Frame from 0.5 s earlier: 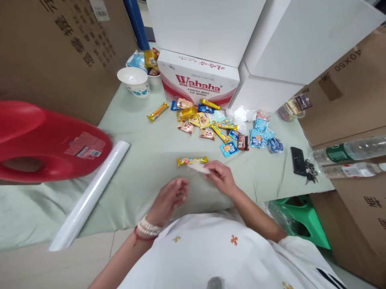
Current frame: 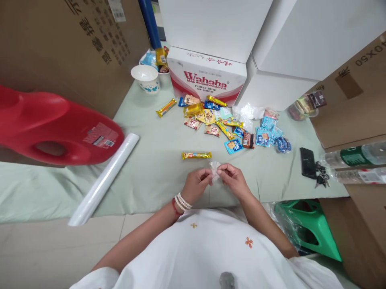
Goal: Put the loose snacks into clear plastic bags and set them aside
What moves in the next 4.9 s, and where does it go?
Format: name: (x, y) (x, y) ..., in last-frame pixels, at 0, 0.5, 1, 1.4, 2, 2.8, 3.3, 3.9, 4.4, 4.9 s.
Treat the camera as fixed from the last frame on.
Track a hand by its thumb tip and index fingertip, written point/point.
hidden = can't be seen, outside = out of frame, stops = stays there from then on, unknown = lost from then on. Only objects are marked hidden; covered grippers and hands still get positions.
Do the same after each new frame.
clear plastic bag: (214, 169) (210, 169) (212, 167) (200, 167) (206, 173) (206, 178) (197, 170) (214, 174) (200, 172) (200, 177)
left hand: (215, 175)/(213, 177) (201, 165)/(201, 168) (207, 164)/(200, 169) (199, 166)/(196, 171) (201, 172)/(198, 177) (202, 181)/(199, 183) (184, 172)/(184, 173) (207, 175)/(203, 178) (186, 179)/(182, 177) (188, 161)/(188, 166)
right hand: (219, 170)/(218, 172) (225, 168)/(224, 170) (218, 176)/(216, 173) (206, 175)/(206, 177) (214, 166)/(215, 168) (214, 177)/(215, 181) (209, 178)/(204, 179) (227, 169)/(218, 169) (210, 165)/(211, 164) (213, 169)/(211, 169)

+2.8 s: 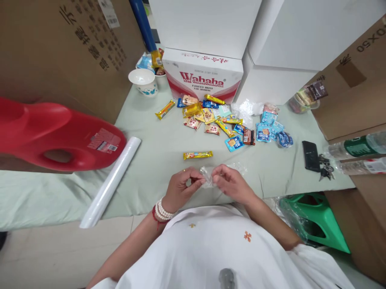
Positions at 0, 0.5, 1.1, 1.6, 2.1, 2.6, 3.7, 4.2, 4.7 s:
clear plastic bag: (208, 176) (198, 170) (216, 173) (203, 171) (202, 176) (205, 176) (210, 178) (208, 177) (216, 180)
left hand: (204, 179)/(201, 181) (185, 171)/(186, 172) (208, 173)/(205, 177) (189, 178)/(185, 176) (190, 160)/(189, 165) (191, 156)/(192, 165) (193, 163)/(195, 170) (200, 165)/(198, 172) (185, 165)/(192, 170)
right hand: (215, 175)/(217, 179) (210, 176)/(205, 177) (228, 166)/(220, 167) (211, 164)/(212, 163) (215, 167)/(213, 167) (207, 185)/(208, 180) (218, 168)/(218, 163) (209, 164)/(209, 167) (239, 163)/(238, 166)

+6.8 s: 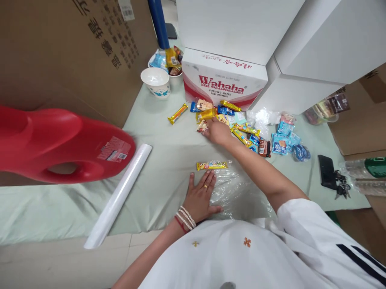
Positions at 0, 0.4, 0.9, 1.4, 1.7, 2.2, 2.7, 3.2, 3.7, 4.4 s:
clear plastic bag: (235, 191) (233, 195) (239, 206) (244, 201) (245, 197) (243, 197) (241, 199) stops
cream and red snack packet: (203, 127) (211, 138) (232, 191) (236, 192) stops
yellow cookie packet: (224, 123) (224, 123) (224, 123) (224, 123) (224, 123) (224, 123) (234, 132) (245, 181) (266, 163) hidden
left hand: (224, 209)/(217, 177) (223, 209)/(216, 178) (221, 210)/(217, 177) (218, 204)/(214, 177) (216, 208)/(213, 177) (217, 209)/(214, 178) (216, 208)/(215, 179) (211, 202)/(213, 177) (203, 199)/(209, 179) (208, 195)/(210, 180)
right hand: (204, 133)/(208, 124) (213, 144)/(214, 137) (237, 195)/(231, 187) (244, 183)/(238, 170) (254, 158)/(247, 147) (238, 133)/(236, 132) (236, 139)/(237, 128) (250, 187)/(245, 172) (268, 164)/(266, 155) (222, 113)/(221, 114)

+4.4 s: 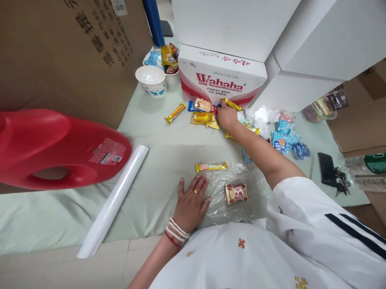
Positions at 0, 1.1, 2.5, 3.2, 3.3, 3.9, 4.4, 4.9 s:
clear plastic bag: (238, 195) (238, 195) (231, 189) (238, 195) (238, 196) (241, 195) (243, 192) (240, 189)
cream and red snack packet: (236, 193) hidden (240, 196) (244, 202) (244, 202) (244, 198) (244, 195) (241, 195)
red snack packet: (215, 110) (235, 194) (224, 191) (230, 189) (235, 190) (238, 203) (237, 203) (234, 200)
left hand: (208, 196)/(209, 180) (215, 226)/(228, 213) (215, 186)/(216, 181) (219, 193)/(220, 193) (219, 193)/(221, 193) (230, 183)/(230, 182) (234, 186)/(235, 183) (231, 189)/(231, 190)
right hand: (221, 111)/(219, 112) (243, 199)/(238, 197) (242, 188)/(246, 194) (235, 186)/(234, 187) (241, 187)/(241, 188) (245, 199)/(243, 197) (244, 209)/(239, 210) (247, 195)/(244, 195)

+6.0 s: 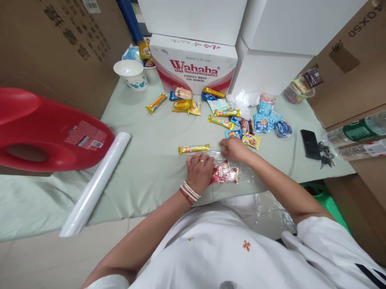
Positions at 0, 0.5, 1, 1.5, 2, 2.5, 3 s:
clear plastic bag: (226, 167) (214, 173) (213, 174) (217, 166) (215, 165) (209, 163) (209, 161)
red snack packet: (220, 172) (213, 175) (213, 175) (216, 165) (214, 165) (206, 164) (209, 162)
left hand: (213, 164)/(213, 159) (199, 174)/(207, 169) (198, 177)/(197, 180) (216, 174)/(215, 165) (214, 175)/(216, 167) (197, 171)/(197, 165) (190, 169)/(192, 162)
right hand: (223, 151)/(221, 147) (228, 182)/(218, 184) (227, 180)/(215, 183) (232, 165)/(231, 157) (225, 162)/(223, 164) (200, 172)/(204, 164) (214, 167)/(207, 162)

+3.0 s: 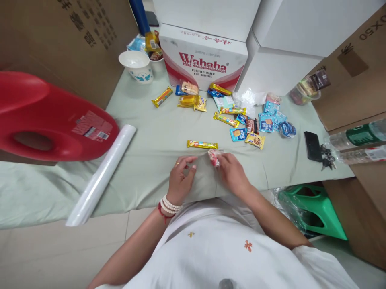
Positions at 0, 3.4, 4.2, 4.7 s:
clear plastic bag: (214, 158) (279, 131) stops
red snack packet: (214, 159) (279, 131) stops
white paper bowl with blue pattern: (137, 66) (186, 132) (206, 144) (210, 151)
white tissue: hidden hidden (210, 157) (253, 99)
left hand: (196, 165)/(197, 158) (185, 144)/(192, 141) (195, 155)/(205, 154) (198, 162)/(209, 163)
right hand: (219, 164)/(212, 159) (289, 153)/(283, 149) (211, 150)/(205, 144) (256, 108)/(260, 93)

